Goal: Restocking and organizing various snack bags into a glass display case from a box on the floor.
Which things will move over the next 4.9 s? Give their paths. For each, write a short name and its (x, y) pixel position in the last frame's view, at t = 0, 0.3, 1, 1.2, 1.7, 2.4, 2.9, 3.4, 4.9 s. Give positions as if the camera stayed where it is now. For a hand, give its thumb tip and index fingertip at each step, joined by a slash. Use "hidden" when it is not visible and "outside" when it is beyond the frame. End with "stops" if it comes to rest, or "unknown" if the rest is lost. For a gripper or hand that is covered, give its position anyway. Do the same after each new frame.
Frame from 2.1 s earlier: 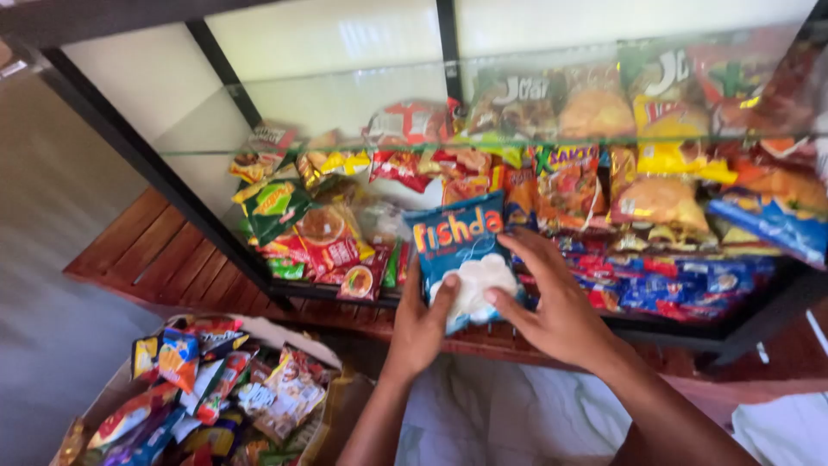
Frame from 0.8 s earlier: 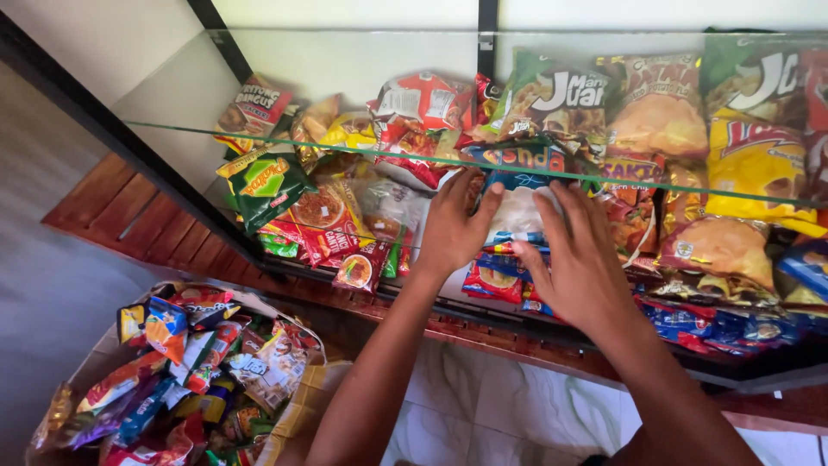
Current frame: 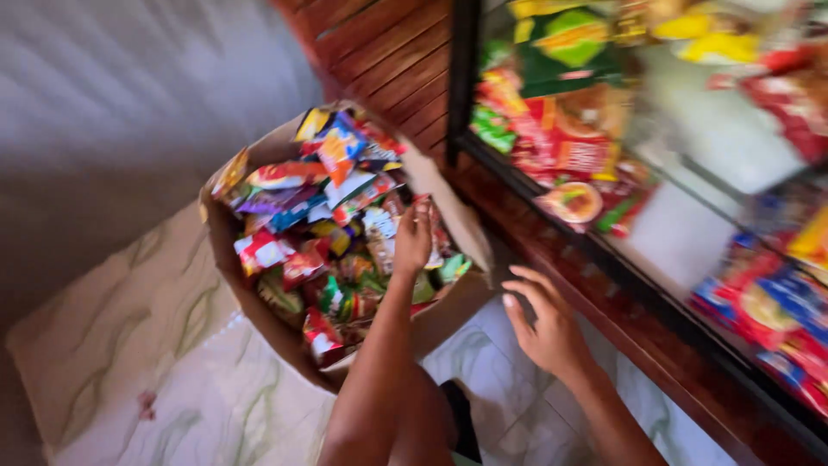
orange and blue Potato Fries bag: (340, 146) (340, 146) (340, 146) (336, 138) (393, 204) (414, 217) (429, 252) (481, 236) outside
left hand: (424, 206)/(429, 206) (371, 204)/(370, 201) (325, 190)/(310, 198) (327, 192)/(315, 200) (358, 191)/(341, 201) (400, 219)/(376, 211) (413, 247)/(402, 243) (429, 225)/(443, 212) outside
right hand: (509, 299)/(510, 285) (407, 247)/(406, 234) (338, 175)/(314, 154) (332, 190)/(322, 161) (390, 268)/(382, 250) (407, 232)/(407, 220) (432, 271)/(446, 230) (507, 241)/(506, 232) unknown

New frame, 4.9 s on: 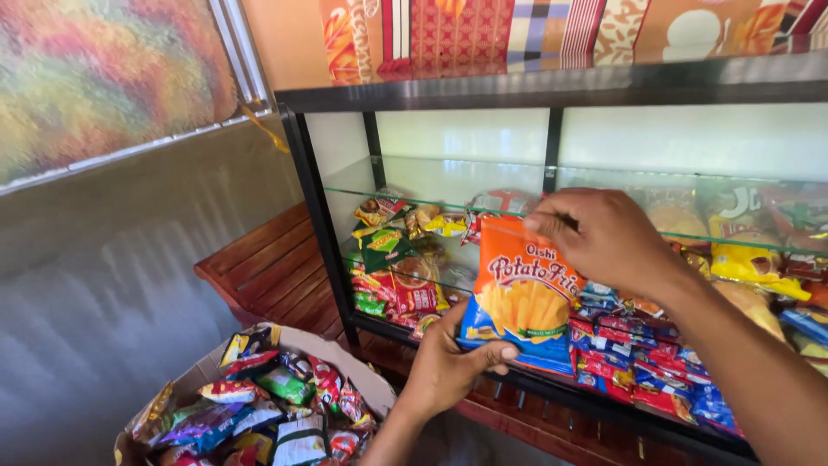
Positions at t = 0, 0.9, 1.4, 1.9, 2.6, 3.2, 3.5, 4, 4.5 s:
orange and blue Potato Fries bag: (524, 295) (530, 309) (532, 343) (530, 375) (505, 333) (509, 268) (508, 267) (477, 291) hidden
left hand: (511, 347)/(504, 318) (507, 345)/(493, 304) (480, 354)/(503, 338) (523, 412)/(567, 416) (483, 360)/(479, 346) (490, 267)/(482, 261) (494, 266)/(488, 257) (471, 283)/(458, 274) (371, 394)/(367, 386)
right hand: (526, 231)/(530, 226) (545, 270)/(545, 253) (574, 280)/(551, 264) (559, 336)/(548, 335) (530, 331)/(539, 304) (528, 285)/(544, 257) (529, 288)/(545, 264) (507, 371)/(508, 368) (388, 429)/(386, 429)

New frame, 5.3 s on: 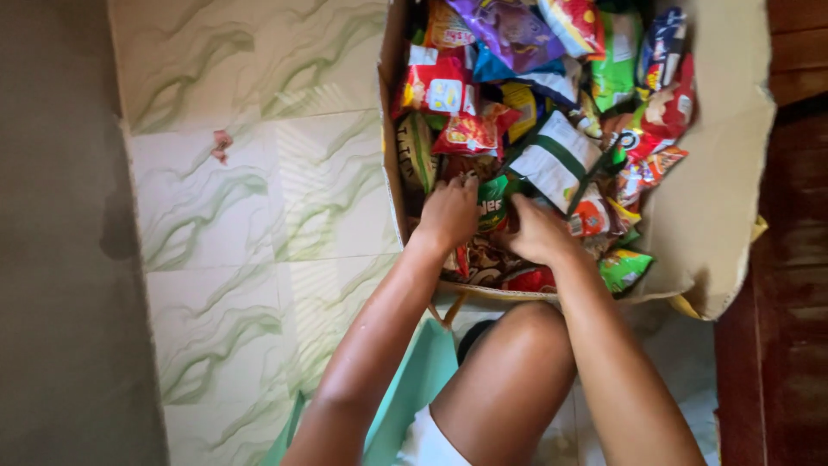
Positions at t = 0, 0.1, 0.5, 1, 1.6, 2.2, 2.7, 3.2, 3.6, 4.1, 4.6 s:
green Pee Wee snack bag: (493, 203) (499, 207) (522, 203) outside hidden hidden hidden hidden hidden hidden hidden
left hand: (477, 210)/(470, 184) (477, 207)/(475, 188) (506, 179)/(503, 161) outside unknown
right hand: (500, 233)/(515, 195) (501, 237)/(512, 200) (518, 226)/(536, 204) outside unknown

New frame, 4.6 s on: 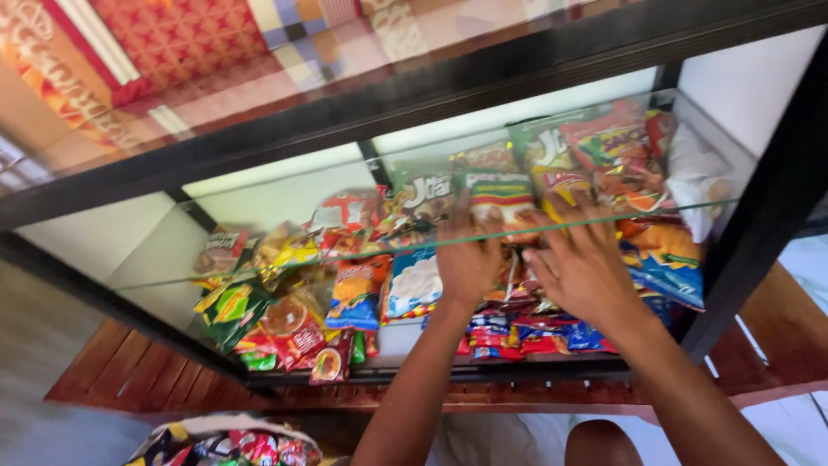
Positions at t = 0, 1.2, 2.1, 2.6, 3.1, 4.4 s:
green Pee Wee snack bag: (502, 205) (477, 179) hidden hidden hidden hidden
dark green Piattos bag with white back: outside outside outside outside outside (263, 375)
left hand: (496, 217)/(469, 189) (475, 199)/(432, 174) (293, 437)/(283, 427) outside outside (183, 412)/(177, 381)
right hand: (528, 251)/(533, 209) (517, 221)/(534, 176) (342, 431)/(333, 421) outside outside (314, 345)/(312, 331)

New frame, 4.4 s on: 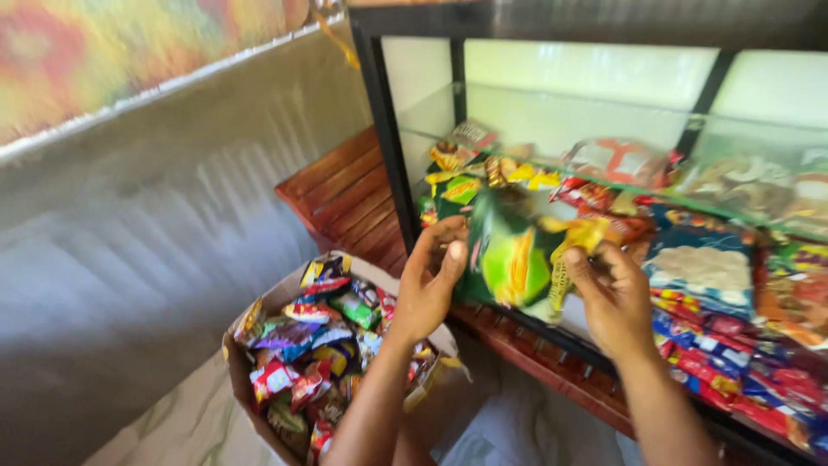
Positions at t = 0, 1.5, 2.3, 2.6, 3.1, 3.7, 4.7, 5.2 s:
dark green Piattos bag with white back: (520, 261) (498, 284) (496, 283) (529, 300) (534, 219) (520, 215) (511, 207) (524, 212)
left hand: (464, 251)/(461, 227) (461, 228)/(461, 217) (465, 254)/(481, 248) (531, 318)/(492, 264) (515, 225)/(504, 198) (459, 204)/(448, 192) (499, 211)/(470, 189) (451, 244)/(443, 234)
right hand: (563, 264)/(558, 252) (556, 343)/(580, 324) (571, 338)/(579, 297) (573, 337)/(589, 314) (534, 256)/(553, 218) (525, 230)/(544, 206) (516, 229)/(531, 197) (474, 254)/(477, 230)

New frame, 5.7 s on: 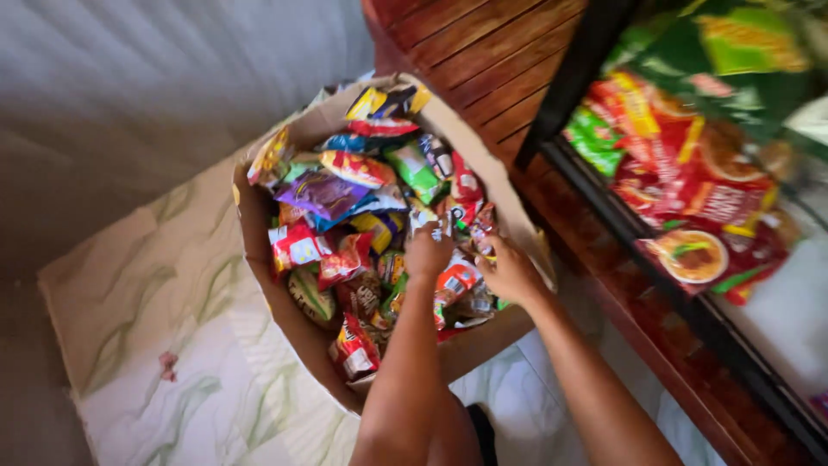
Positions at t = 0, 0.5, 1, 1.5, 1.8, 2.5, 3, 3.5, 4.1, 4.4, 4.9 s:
orange Sakto corn chips bag: (457, 278) (464, 263) (555, 352) (731, 419) outside hidden hidden hidden hidden hidden hidden
left hand: (448, 233)/(438, 220) (470, 275)/(444, 245) (552, 352)/(552, 350) (681, 379)/(712, 363) outside unknown
right hand: (479, 252)/(482, 234) (478, 270)/(475, 248) (645, 309)/(639, 267) (801, 446)/(783, 437) outside outside unknown

